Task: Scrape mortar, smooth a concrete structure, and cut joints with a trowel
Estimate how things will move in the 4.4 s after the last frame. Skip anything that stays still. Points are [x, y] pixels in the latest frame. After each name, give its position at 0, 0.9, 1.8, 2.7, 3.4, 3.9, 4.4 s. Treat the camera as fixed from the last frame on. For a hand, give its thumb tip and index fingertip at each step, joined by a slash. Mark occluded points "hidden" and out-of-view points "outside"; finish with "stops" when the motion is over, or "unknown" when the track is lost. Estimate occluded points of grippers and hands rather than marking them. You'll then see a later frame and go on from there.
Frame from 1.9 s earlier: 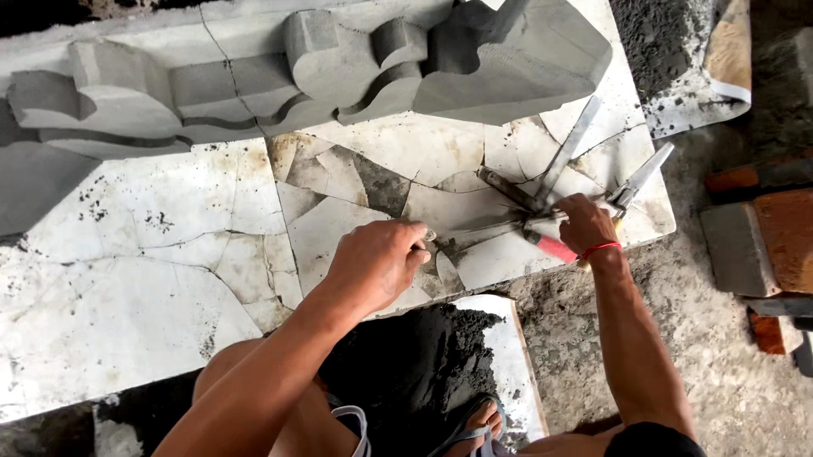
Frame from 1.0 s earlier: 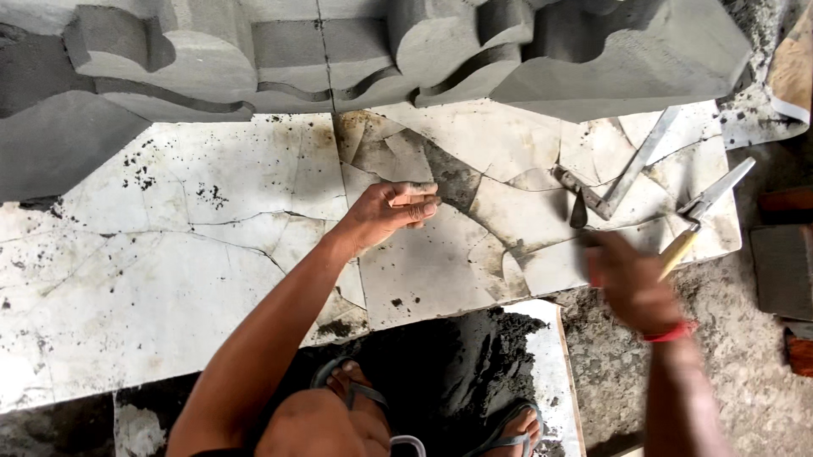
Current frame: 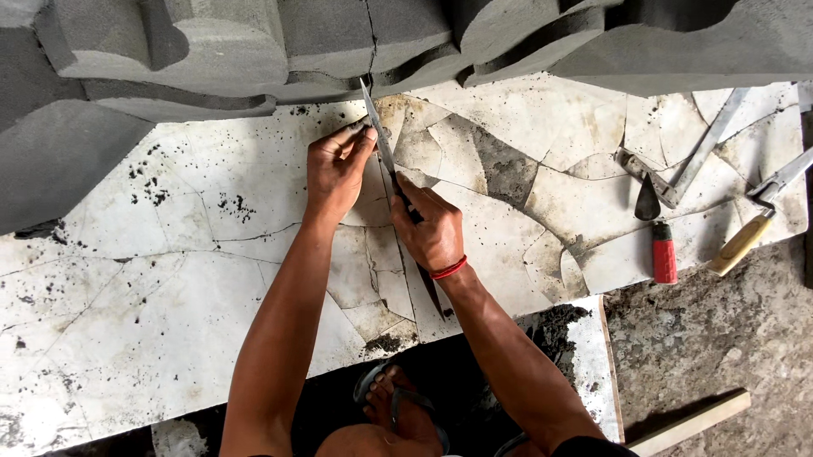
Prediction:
long thin double-ended trowel blade: [404, 199] [406, 196] [420, 206] [410, 193] [411, 197] hidden hidden
left hand: [376, 134]/[381, 131] [377, 127]/[384, 137] [392, 129]/[392, 130] [388, 125]/[389, 126] [375, 123]/[378, 119] [369, 148]/[369, 160] [369, 141]/[372, 154]
right hand: [399, 198]/[398, 176] [399, 194]/[397, 172] [410, 212]/[409, 191] [402, 191]/[404, 170] [406, 205]/[408, 179] [474, 29]/[494, 48] [435, 11]/[446, 23]

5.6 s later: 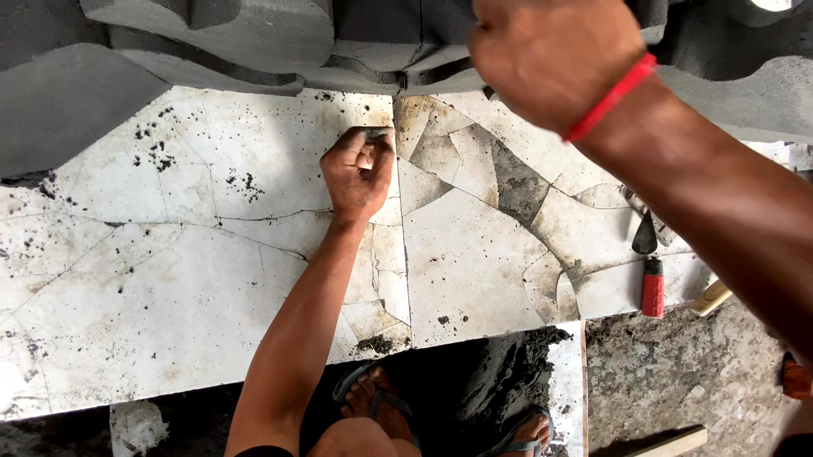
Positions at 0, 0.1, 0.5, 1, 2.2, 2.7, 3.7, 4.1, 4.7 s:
long thin double-ended trowel blade: hidden [675, 18] [569, 209] [415, 249] [384, 198] [378, 190] [460, 216] [451, 193] [443, 174]
small lump of gray mortar: [376, 133] [358, 129] [397, 122] hidden [377, 141] [378, 140] [419, 156] [413, 149] [420, 147]
left hand: [386, 139]/[390, 137] [371, 136]/[375, 128] [407, 145]/[390, 118] [408, 137]/[406, 150] [391, 146]/[392, 141] [393, 142]/[392, 137] [439, 165]/[430, 152] [427, 160]/[420, 147] [439, 155]/[431, 145]
right hand: [515, 44]/[518, 54] [541, 60]/[540, 82] [568, 213]/[570, 205] [413, 251]/[419, 235] [382, 190]/[386, 177] [378, 185]/[376, 175] [454, 208]/[453, 192] [447, 190]/[445, 174] [444, 182]/[443, 167]

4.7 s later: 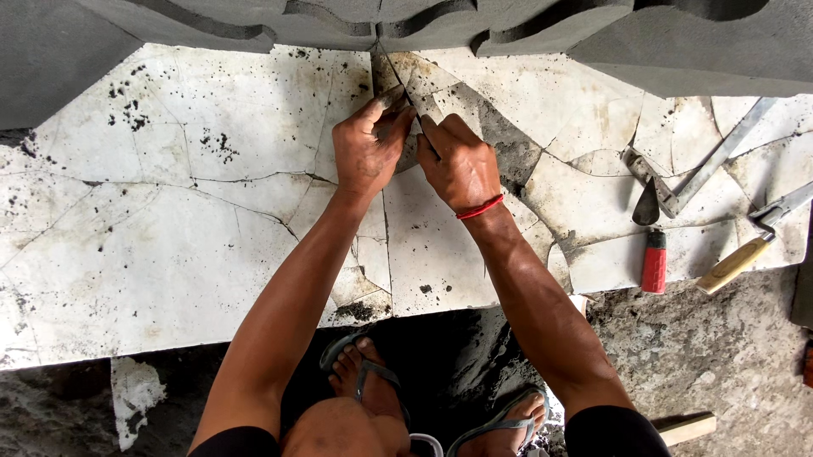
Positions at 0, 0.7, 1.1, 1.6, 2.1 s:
long thin double-ended trowel blade: [422, 129] [424, 117] [438, 138] [442, 142] [436, 148]
small lump of gray mortar: [393, 96] [396, 96] [392, 114] [366, 106] [361, 106]
left hand: [413, 106]/[405, 95] [413, 114]/[409, 95] [410, 121]/[408, 115] [385, 109]/[379, 131] [379, 110]/[375, 108]
right hand: [423, 138]/[422, 122] [429, 129]/[428, 121] [447, 153]/[448, 153] [454, 163]/[454, 156] [428, 149]/[427, 135]

